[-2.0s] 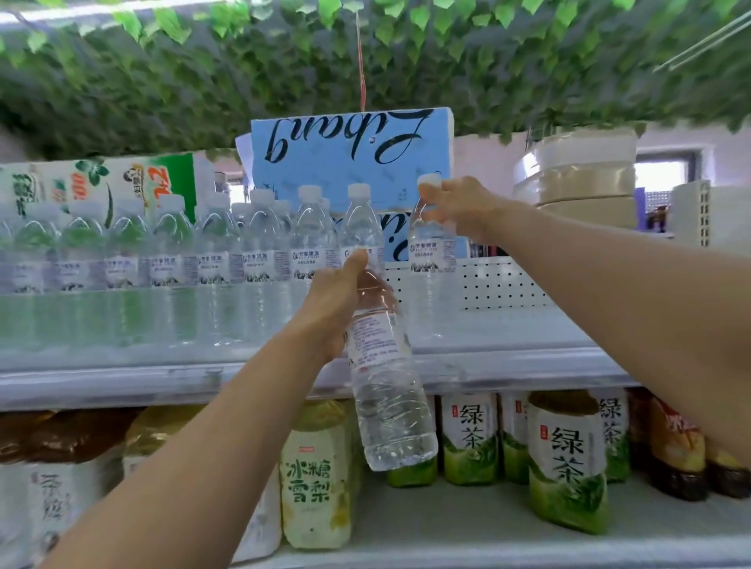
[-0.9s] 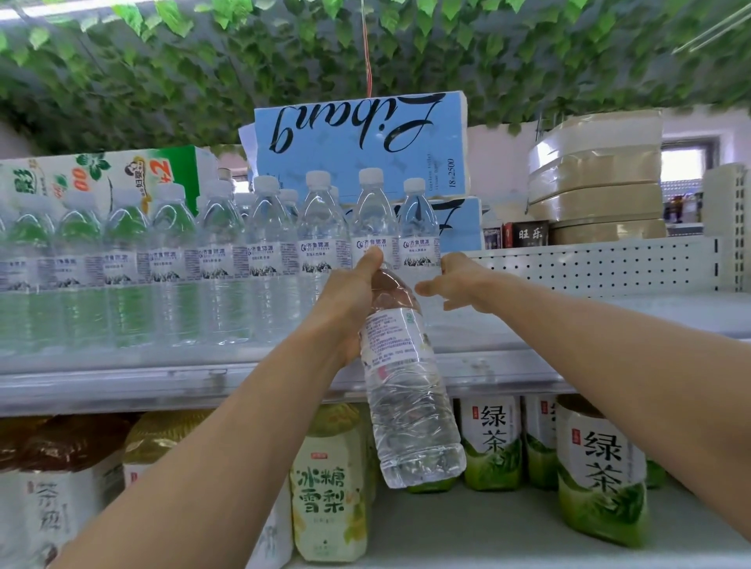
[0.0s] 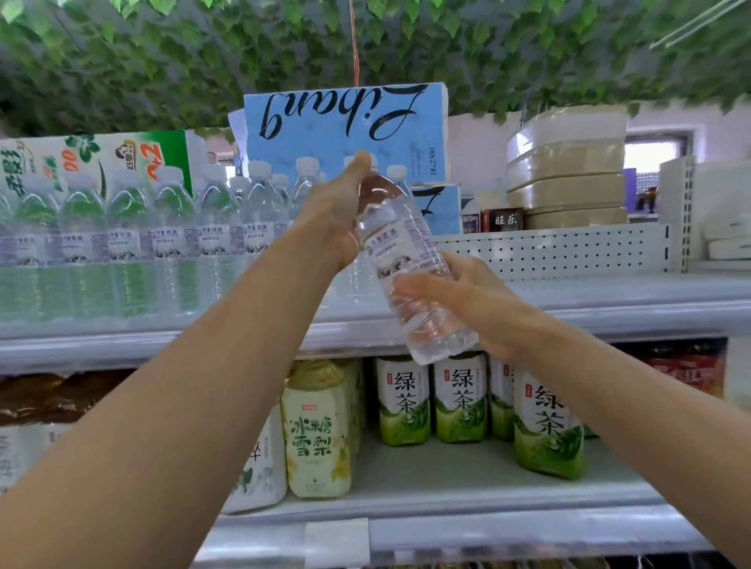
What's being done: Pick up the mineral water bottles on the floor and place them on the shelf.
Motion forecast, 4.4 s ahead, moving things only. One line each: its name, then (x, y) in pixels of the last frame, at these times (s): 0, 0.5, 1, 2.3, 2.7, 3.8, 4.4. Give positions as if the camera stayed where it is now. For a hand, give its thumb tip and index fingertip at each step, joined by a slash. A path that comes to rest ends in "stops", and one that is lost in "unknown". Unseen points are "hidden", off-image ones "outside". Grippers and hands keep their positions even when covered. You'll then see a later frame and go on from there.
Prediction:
clear white-capped water bottle: (408, 264) (438, 191) (412, 232) (401, 227) stops
left hand: (367, 157)/(384, 183) (359, 157)/(351, 136) (378, 206)/(366, 160) (395, 242)/(371, 192) (608, 440)/(568, 371) outside outside
right hand: (386, 285)/(396, 273) (416, 214)/(425, 202) (397, 257)/(412, 241) (421, 270)/(438, 222) (686, 444)/(685, 376) outside outside

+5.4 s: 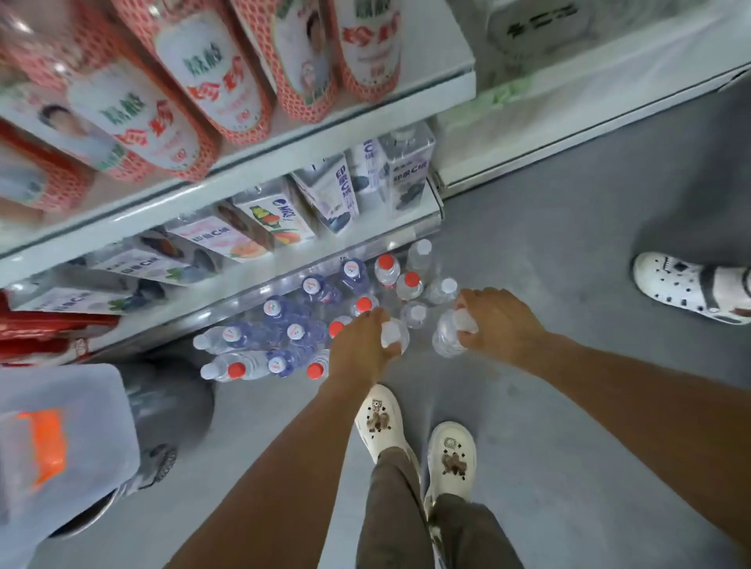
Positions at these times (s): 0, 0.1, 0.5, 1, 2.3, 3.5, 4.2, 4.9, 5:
clear white-capped water bottle: (452, 332) (459, 329) (602, 216) hidden hidden hidden hidden hidden hidden
clear white-capped water bottle: (394, 337) (396, 342) (331, 302) hidden hidden hidden hidden hidden hidden
left hand: (395, 342)/(385, 316) (398, 341)/(382, 314) (346, 230)/(274, 180) unknown
right hand: (458, 327)/(460, 301) (465, 321)/(469, 293) (622, 81)/(645, 4) unknown

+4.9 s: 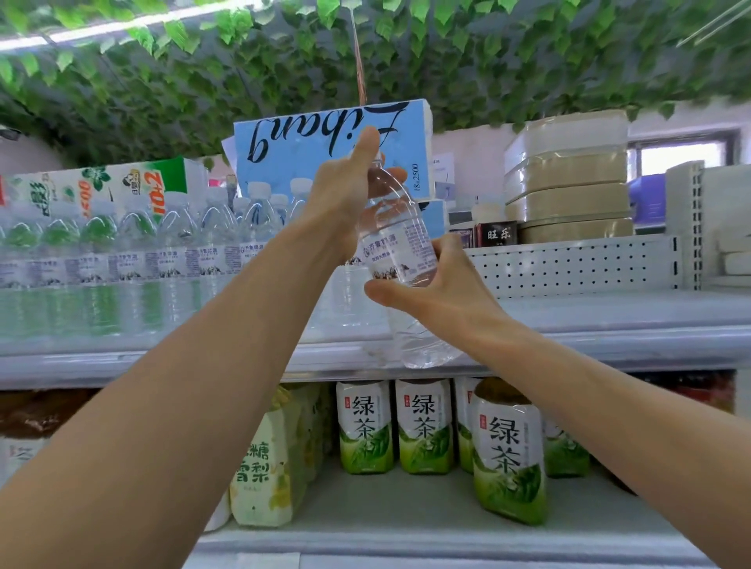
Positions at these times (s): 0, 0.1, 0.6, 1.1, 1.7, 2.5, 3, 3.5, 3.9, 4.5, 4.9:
clear white-capped water bottle: (402, 256) (408, 250) (423, 243) (415, 246) (395, 249) (396, 234) stops
left hand: (373, 128)/(393, 166) (374, 114)/(399, 152) (362, 191)/(344, 161) (355, 176)/(352, 171) (350, 170)/(349, 174) (394, 244)/(372, 203) outside/(632, 515) outside outside outside outside
right hand: (363, 285)/(411, 249) (373, 270)/(414, 242) (391, 255)/(420, 243) (402, 291)/(419, 270) (387, 291)/(404, 269) (437, 290)/(449, 242) outside outside unknown

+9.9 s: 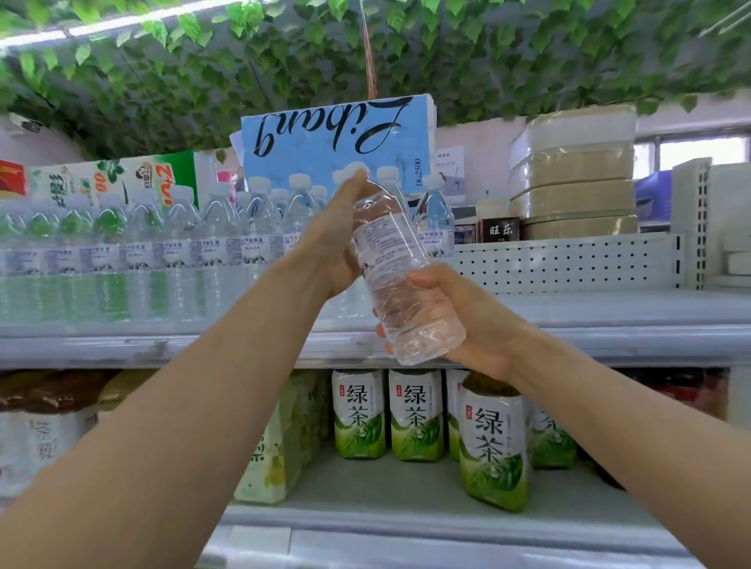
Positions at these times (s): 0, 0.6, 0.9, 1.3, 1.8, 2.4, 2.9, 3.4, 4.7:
clear white-capped water bottle: (397, 267) (419, 242) (464, 209) (439, 239) (441, 239) (436, 240) (436, 232) stops
left hand: (365, 172)/(385, 197) (378, 154)/(406, 179) (377, 211)/(366, 192) (403, 288)/(381, 219) (401, 288)/(379, 220) (402, 285)/(379, 222) (436, 346)/(417, 295) outside/(644, 540) outside
right hand: (399, 278)/(376, 284) (406, 270)/(409, 261) (435, 239)/(452, 220) (422, 272)/(433, 259) (432, 280)/(437, 258) (423, 279)/(441, 261) (497, 343)/(502, 298) outside/(732, 526) outside

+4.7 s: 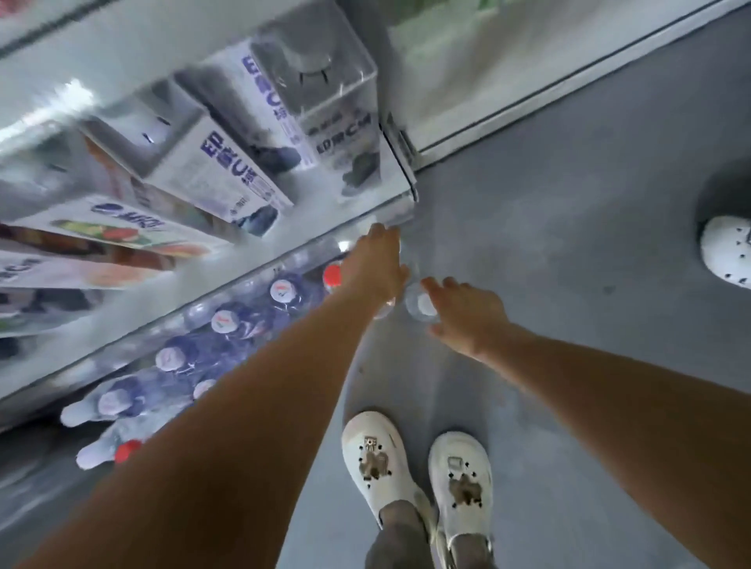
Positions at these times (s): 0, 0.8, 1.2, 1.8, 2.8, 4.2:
clear white-capped water bottle: (422, 302) (493, 292) hidden hidden hidden hidden
clear white-capped water bottle: (397, 260) (416, 265) hidden hidden hidden hidden
right hand: (434, 316)/(427, 279) (497, 286)/(507, 250) unknown

